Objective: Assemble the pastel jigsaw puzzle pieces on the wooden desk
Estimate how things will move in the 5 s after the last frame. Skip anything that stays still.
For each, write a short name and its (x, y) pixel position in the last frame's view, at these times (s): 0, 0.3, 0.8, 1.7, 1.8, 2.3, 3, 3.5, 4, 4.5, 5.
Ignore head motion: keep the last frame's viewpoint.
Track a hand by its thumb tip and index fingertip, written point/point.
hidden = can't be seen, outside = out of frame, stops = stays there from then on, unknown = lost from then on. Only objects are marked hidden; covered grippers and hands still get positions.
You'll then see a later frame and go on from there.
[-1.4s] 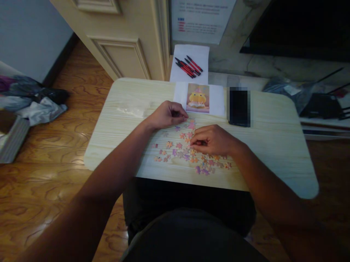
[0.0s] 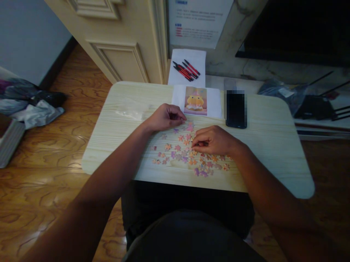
small peach jigsaw piece: hidden hidden hidden hidden hidden (194, 139) (193, 140) (195, 128) stops
left hand: (184, 123)/(185, 122) (184, 123)/(185, 122) (184, 123)/(184, 122) (184, 123)/(184, 122) (184, 123)/(184, 122) (184, 123)/(185, 122) (184, 123)/(185, 123) (188, 127)/(192, 126) (192, 131)/(194, 130) (192, 131)/(193, 132) (191, 127)/(192, 127)
right hand: (193, 148)/(193, 150) (195, 150)/(194, 151) (198, 151)/(197, 152) (194, 157)/(194, 156) (194, 157)/(194, 156) (202, 143)/(198, 142) (196, 144)/(194, 142) (198, 133)/(197, 130) (197, 133)/(196, 130) (194, 133)/(195, 129) (195, 132)/(194, 131)

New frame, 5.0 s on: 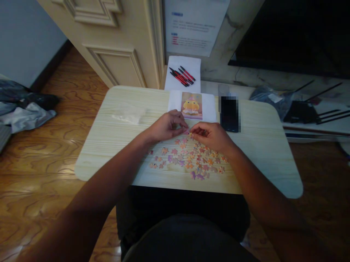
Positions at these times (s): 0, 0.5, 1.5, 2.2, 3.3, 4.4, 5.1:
small peach jigsaw piece: (190, 132) (190, 135) (190, 134) (190, 134) (187, 139) (188, 140) hidden
left hand: (187, 131)/(188, 131) (185, 130)/(187, 132) (185, 132)/(188, 133) (185, 132)/(188, 134) (183, 127)/(185, 128) (182, 124)/(184, 125) (181, 124)/(184, 125)
right hand: (191, 136)/(190, 135) (192, 138)/(191, 138) (192, 137)/(192, 138) (191, 138)/(192, 138) (192, 143)/(189, 142) (192, 143)/(189, 144) (193, 155)/(189, 156)

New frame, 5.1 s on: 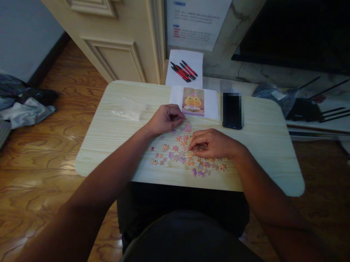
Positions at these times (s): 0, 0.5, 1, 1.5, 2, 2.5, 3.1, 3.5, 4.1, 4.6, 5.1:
small pastel pink jigsaw piece: hidden hidden hidden (194, 143) (194, 140) (191, 132) stops
left hand: (183, 120)/(185, 122) (183, 121)/(185, 122) (183, 121)/(186, 122) (183, 121)/(185, 122) (184, 122)/(186, 124) (186, 128)/(190, 128) stops
right hand: (194, 152)/(190, 153) (193, 158)/(190, 159) (195, 147)/(196, 147) (199, 148)/(193, 145) (197, 145)/(194, 143) (193, 136)/(191, 134) (194, 135)/(191, 134) (194, 133)/(192, 133) (194, 134)/(191, 132) (193, 135)/(191, 134) (192, 137)/(191, 136)

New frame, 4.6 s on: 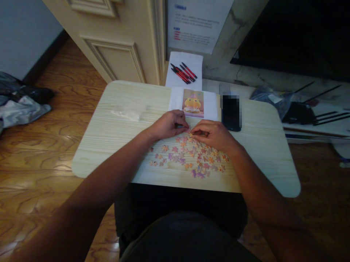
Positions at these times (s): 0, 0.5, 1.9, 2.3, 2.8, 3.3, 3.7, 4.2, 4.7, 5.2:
small pastel pink jigsaw piece: (190, 132) (189, 132) (189, 132) (190, 132) (189, 132) (190, 133) (193, 134) (200, 129) (196, 141) hidden
right hand: (193, 136)/(191, 135) (191, 138)/(191, 137) (187, 138)/(191, 137) (185, 138)/(190, 136) (185, 139)/(191, 136) (189, 140)/(191, 137) (195, 138)/(194, 138) (201, 131)/(200, 132) (200, 144)/(197, 144) (198, 142)/(199, 141)

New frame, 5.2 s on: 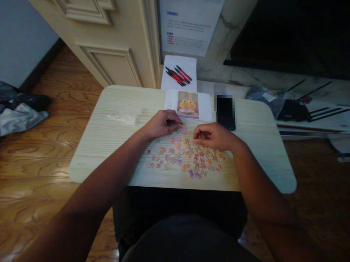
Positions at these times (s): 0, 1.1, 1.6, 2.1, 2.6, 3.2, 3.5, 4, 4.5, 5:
left hand: (180, 127)/(183, 127) (167, 133)/(170, 130) (170, 137)/(171, 134) (169, 135)/(170, 132) (170, 133)/(168, 132) (170, 133)/(169, 131) (171, 133)/(169, 132) (171, 134)/(168, 133) (174, 132)/(171, 129) (175, 129)/(172, 127)
right hand: (194, 142)/(195, 142) (195, 131)/(194, 133) (196, 129)/(195, 131) (195, 133)/(193, 133) (199, 134)/(198, 135) (201, 133)/(200, 134) (201, 136)/(199, 137) (214, 148)/(215, 149) (213, 147)/(214, 150) (214, 151)/(213, 148)

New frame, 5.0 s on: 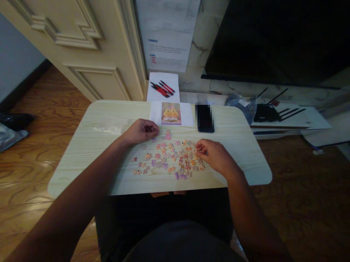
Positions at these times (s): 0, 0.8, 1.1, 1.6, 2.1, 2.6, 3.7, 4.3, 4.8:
left hand: (160, 136)/(158, 135) (160, 134)/(158, 135) (159, 135)/(159, 135) (159, 135)/(159, 136) (159, 136)/(159, 136) (159, 135)/(159, 135) (160, 134)/(159, 133) (77, 215)/(73, 225) unknown
right hand: (198, 153)/(196, 151) (181, 143)/(183, 141) (177, 137)/(178, 136) (180, 149)/(180, 148) (174, 147)/(174, 148) (171, 148)/(172, 148) (173, 146)/(173, 149) (173, 145)/(175, 148) (174, 141)/(177, 146)

